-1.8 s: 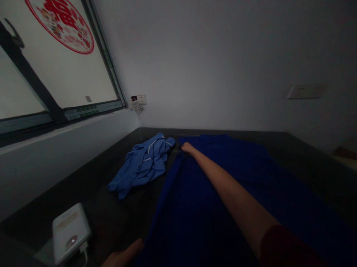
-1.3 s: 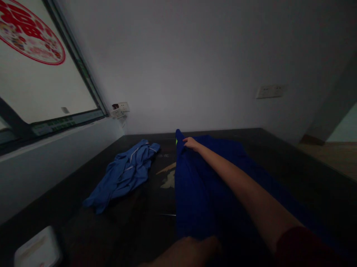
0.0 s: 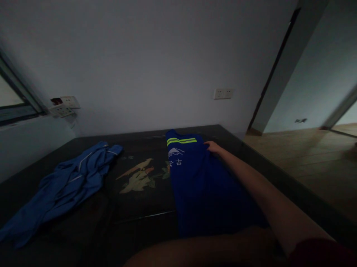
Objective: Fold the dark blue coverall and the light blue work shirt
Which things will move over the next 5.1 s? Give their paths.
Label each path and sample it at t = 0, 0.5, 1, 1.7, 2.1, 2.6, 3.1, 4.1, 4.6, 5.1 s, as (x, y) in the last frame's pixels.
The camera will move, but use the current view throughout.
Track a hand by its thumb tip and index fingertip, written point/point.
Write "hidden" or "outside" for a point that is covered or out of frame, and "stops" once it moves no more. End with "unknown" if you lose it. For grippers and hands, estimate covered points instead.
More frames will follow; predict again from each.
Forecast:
dark blue coverall: (206, 189) (209, 191) (208, 199) (180, 190) (171, 192) (174, 198) (177, 202) (180, 204) stops
left hand: outside/(290, 254) (229, 232)/(237, 225) unknown
right hand: (208, 150)/(203, 143) (213, 156)/(215, 151) (225, 185)/(225, 171) (206, 189)/(199, 183) (206, 195)/(200, 183) (220, 235)/(223, 237) (233, 229)/(233, 236) (235, 262)/(227, 244) (234, 265)/(227, 255) (237, 263)/(230, 258)

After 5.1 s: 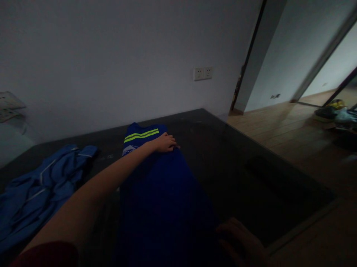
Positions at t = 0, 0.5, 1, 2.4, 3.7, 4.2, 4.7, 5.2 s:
dark blue coverall: (165, 193) (163, 193) (164, 195) (164, 220) (158, 212) (158, 211) (160, 221) (158, 217)
left hand: (173, 149)/(174, 150) (174, 148)/(174, 148) (180, 149)/(181, 147) (170, 192)/(179, 182) outside outside outside outside/(160, 251)
right hand: (221, 238)/(215, 235) (220, 237)/(214, 234) (221, 240)/(215, 230) (215, 250)/(206, 214) (193, 261)/(184, 233) (194, 256)/(179, 236) outside (175, 253)/(164, 222)

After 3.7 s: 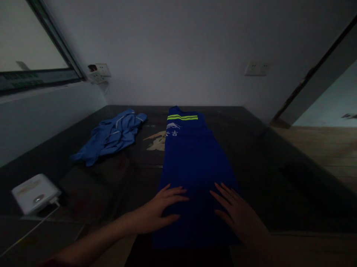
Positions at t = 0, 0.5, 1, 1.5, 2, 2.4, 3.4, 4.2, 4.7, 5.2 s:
dark blue coverall: (194, 167) (194, 166) (195, 172) (193, 170) (195, 173) (191, 172) (191, 160) (188, 159) (187, 156) (186, 146)
left hand: (178, 216)/(189, 199) (174, 242)/(192, 207) (168, 250)/(189, 236) (179, 207)/(193, 189) (178, 216)/(192, 195) (181, 147)/(183, 138) (180, 125)/(182, 119) (171, 121)/(170, 118) (175, 117)/(172, 117) unknown
right hand: (214, 207)/(209, 189) (215, 206)/(206, 189) (219, 257)/(212, 217) (202, 196)/(196, 176) (204, 208)/(197, 186) (198, 151)/(196, 143) (193, 127)/(194, 122) (194, 127)/(195, 124) (194, 120)/(191, 118) (183, 109)/(182, 105)

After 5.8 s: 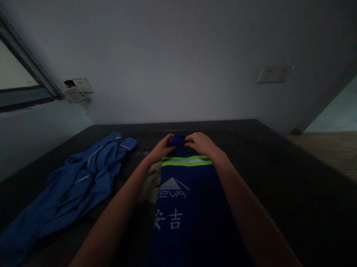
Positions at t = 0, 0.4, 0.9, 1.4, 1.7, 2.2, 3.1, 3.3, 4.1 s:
left hand: (177, 148)/(178, 140) (177, 148)/(179, 147) (179, 146)/(178, 151) (180, 147)/(180, 151) (183, 150)/(182, 144) (183, 145)/(182, 141) stops
right hand: (186, 144)/(183, 143) (185, 145)/(185, 143) (178, 140)/(180, 139) (179, 141)/(181, 141) (179, 142)/(182, 142) (194, 136)/(192, 135) (187, 150)/(188, 145) (186, 149)/(184, 143) (186, 146)/(184, 142)

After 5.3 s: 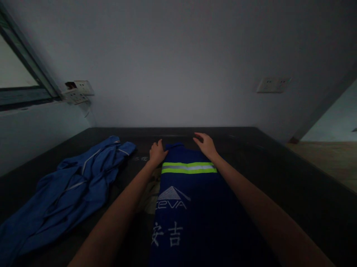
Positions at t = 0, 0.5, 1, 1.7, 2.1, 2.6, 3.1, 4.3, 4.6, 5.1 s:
dark blue coverall: (198, 215) (196, 219) (196, 219) (196, 219) (196, 219) (204, 238) (208, 261) (208, 261) (208, 261) outside
left hand: (167, 150)/(163, 140) (187, 153)/(186, 145) (186, 153)/(186, 145) (198, 190)/(198, 175) (198, 189)/(199, 175) (195, 198)/(202, 191) outside/(215, 256) unknown
right hand: (194, 139)/(194, 134) (205, 166)/(206, 157) (206, 165)/(206, 158) (206, 194)/(205, 178) (209, 201)/(207, 181) (255, 189)/(232, 176) (230, 261)/(216, 229) unknown

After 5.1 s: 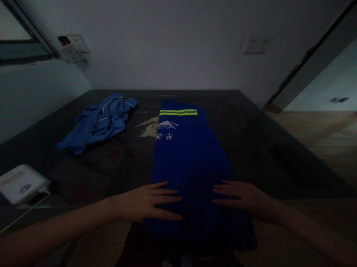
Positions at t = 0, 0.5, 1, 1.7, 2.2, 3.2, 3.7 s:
dark blue coverall: (189, 162) (190, 141) (189, 143) (185, 164) stops
left hand: (161, 214)/(182, 219) (159, 137)/(168, 142) (164, 156)/(168, 153) (144, 184)/(152, 179) (158, 149)/(158, 142) (152, 161)/(155, 145) (150, 145)/(152, 141)

